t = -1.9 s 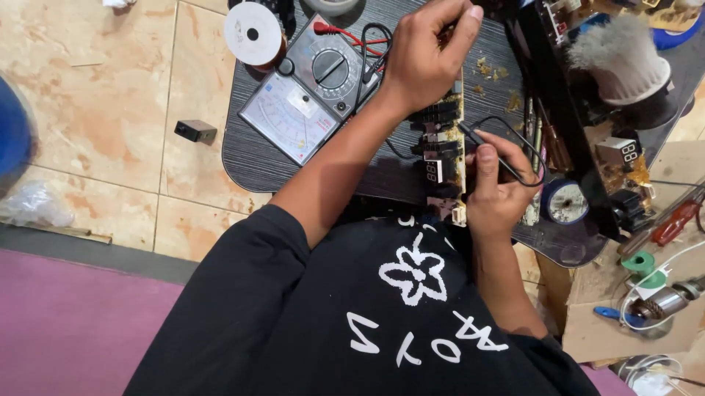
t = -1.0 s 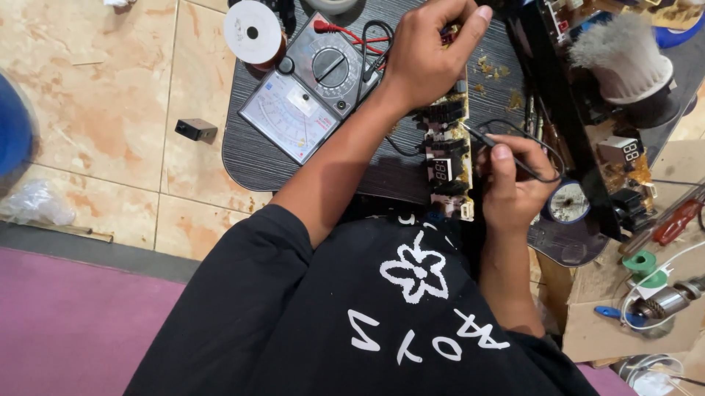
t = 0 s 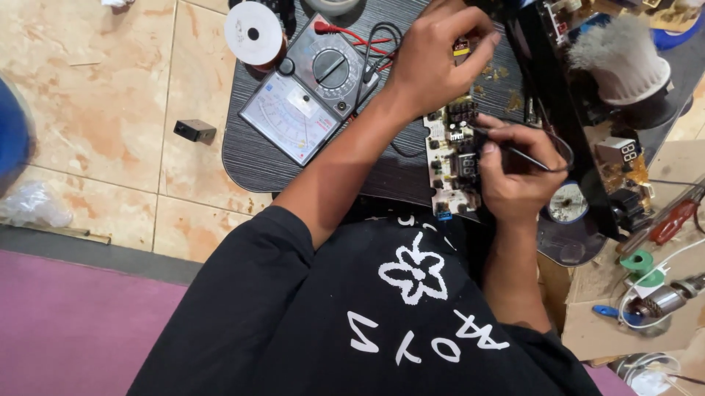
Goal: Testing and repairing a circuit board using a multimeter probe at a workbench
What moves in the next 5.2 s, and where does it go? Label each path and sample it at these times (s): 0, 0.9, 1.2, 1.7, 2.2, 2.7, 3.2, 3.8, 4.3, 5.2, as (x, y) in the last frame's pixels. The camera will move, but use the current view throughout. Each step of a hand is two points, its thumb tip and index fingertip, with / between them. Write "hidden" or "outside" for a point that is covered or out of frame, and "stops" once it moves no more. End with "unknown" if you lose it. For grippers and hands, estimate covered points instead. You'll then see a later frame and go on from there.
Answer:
long circuit board with digital display: (451, 121) (454, 124) (454, 124) (460, 130) (464, 127) (461, 126) (460, 128) stops
black multimeter probe: (510, 148) (499, 158) (498, 146) (512, 134) (518, 136) (499, 155) (502, 137) (507, 130) (522, 140) (525, 143)
left hand: (494, 36)/(485, 44) (482, 46)/(489, 38) (480, 51)/(484, 42) (483, 50)/(491, 45) (488, 51)/(493, 49) (486, 50)/(493, 49) (486, 51)/(492, 49) (487, 51)/(493, 49) (486, 50)/(494, 46) (501, 41)/(488, 43)
right hand: (492, 142)/(492, 137) (487, 139)/(485, 136) (483, 131)/(481, 129) (490, 124)/(490, 130) (499, 128)/(498, 131) (484, 139)/(487, 133) (484, 127)/(487, 129) (489, 122)/(488, 128) (506, 130)/(504, 135) (530, 136)/(521, 139)

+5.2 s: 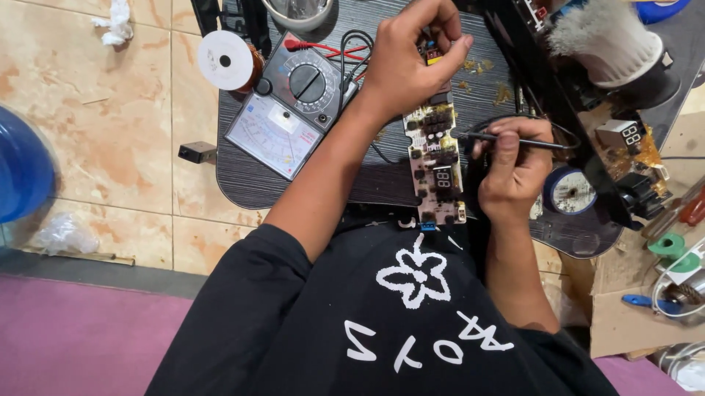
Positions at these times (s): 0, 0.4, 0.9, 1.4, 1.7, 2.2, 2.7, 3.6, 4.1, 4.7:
black multimeter probe: (507, 140) (495, 139) (499, 149) (490, 150) (493, 155) (478, 165) (477, 172) (478, 172) (477, 173) (480, 167)
left hand: (466, 38)/(452, 43) (465, 43)/(450, 46) (466, 42)/(452, 44) (454, 46)/(454, 43) (443, 53)/(466, 16) (465, 55)/(471, 60) (462, 62)/(460, 67) stops
right hand: (509, 132)/(503, 135) (474, 131)/(473, 136) (484, 136)/(482, 134) (471, 143)/(467, 136) (469, 147)/(470, 143) (454, 154)/(457, 153) (454, 156)/(455, 157) (454, 155)/(456, 156) (454, 155)/(453, 153) (459, 152)/(461, 150)

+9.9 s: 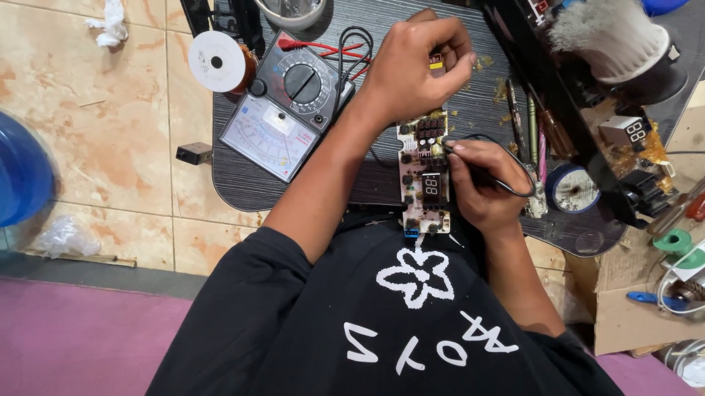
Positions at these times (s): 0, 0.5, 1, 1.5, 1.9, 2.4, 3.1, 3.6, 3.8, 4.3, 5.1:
black multimeter probe: (478, 171) (478, 170) (475, 173) (474, 173) (475, 173) (493, 166) (493, 151) stops
right hand: (455, 155)/(456, 153) (453, 152)/(453, 150) (452, 158)/(455, 154) (453, 157)/(455, 153) (453, 158)/(454, 154) (469, 152)/(471, 150) (469, 137)/(467, 134) (475, 141)/(479, 139) (472, 143)/(476, 144) (472, 145)/(473, 143) (475, 143)/(479, 144)

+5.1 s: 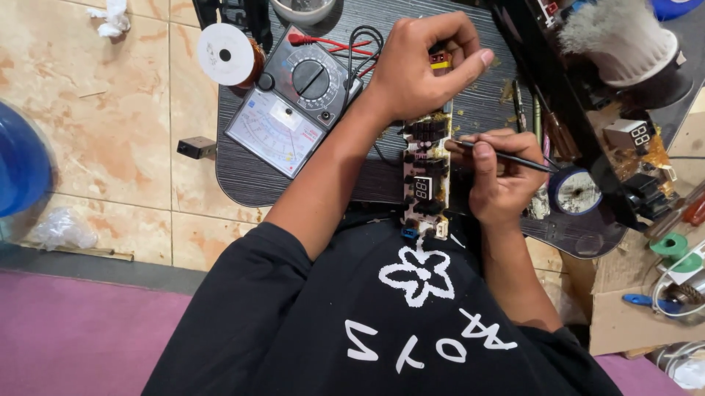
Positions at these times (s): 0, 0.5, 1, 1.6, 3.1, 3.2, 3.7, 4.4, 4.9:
black multimeter probe: (502, 155) (501, 155) (499, 155) (499, 152) (490, 141) (491, 145) (499, 144) (495, 142) (499, 151)
right hand: (484, 142)/(487, 143) (483, 144)/(486, 143) (479, 143)/(481, 144) (478, 140)/(480, 140) (468, 134)/(469, 137) (471, 138)/(471, 139) (481, 136)/(483, 135) (476, 135)/(475, 135) (482, 140)/(485, 141)

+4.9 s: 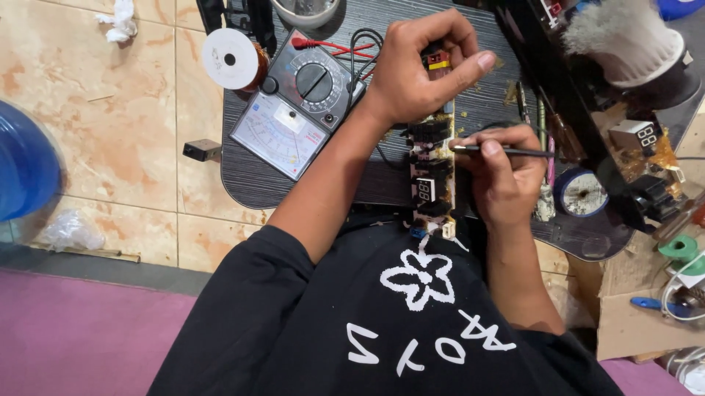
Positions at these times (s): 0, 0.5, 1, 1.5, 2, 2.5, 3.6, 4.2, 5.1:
black multimeter probe: (502, 152) (501, 150) (489, 173) (482, 170) (481, 166) (482, 163) (486, 158) (489, 156) (495, 164)
right hand: (485, 141)/(489, 142) (498, 140)/(506, 106) (475, 157)/(479, 150) (464, 152)/(471, 151) (463, 145)/(468, 146) (465, 139)/(469, 143) (467, 136)/(472, 140) (469, 136)/(476, 138) (481, 144)/(484, 148)

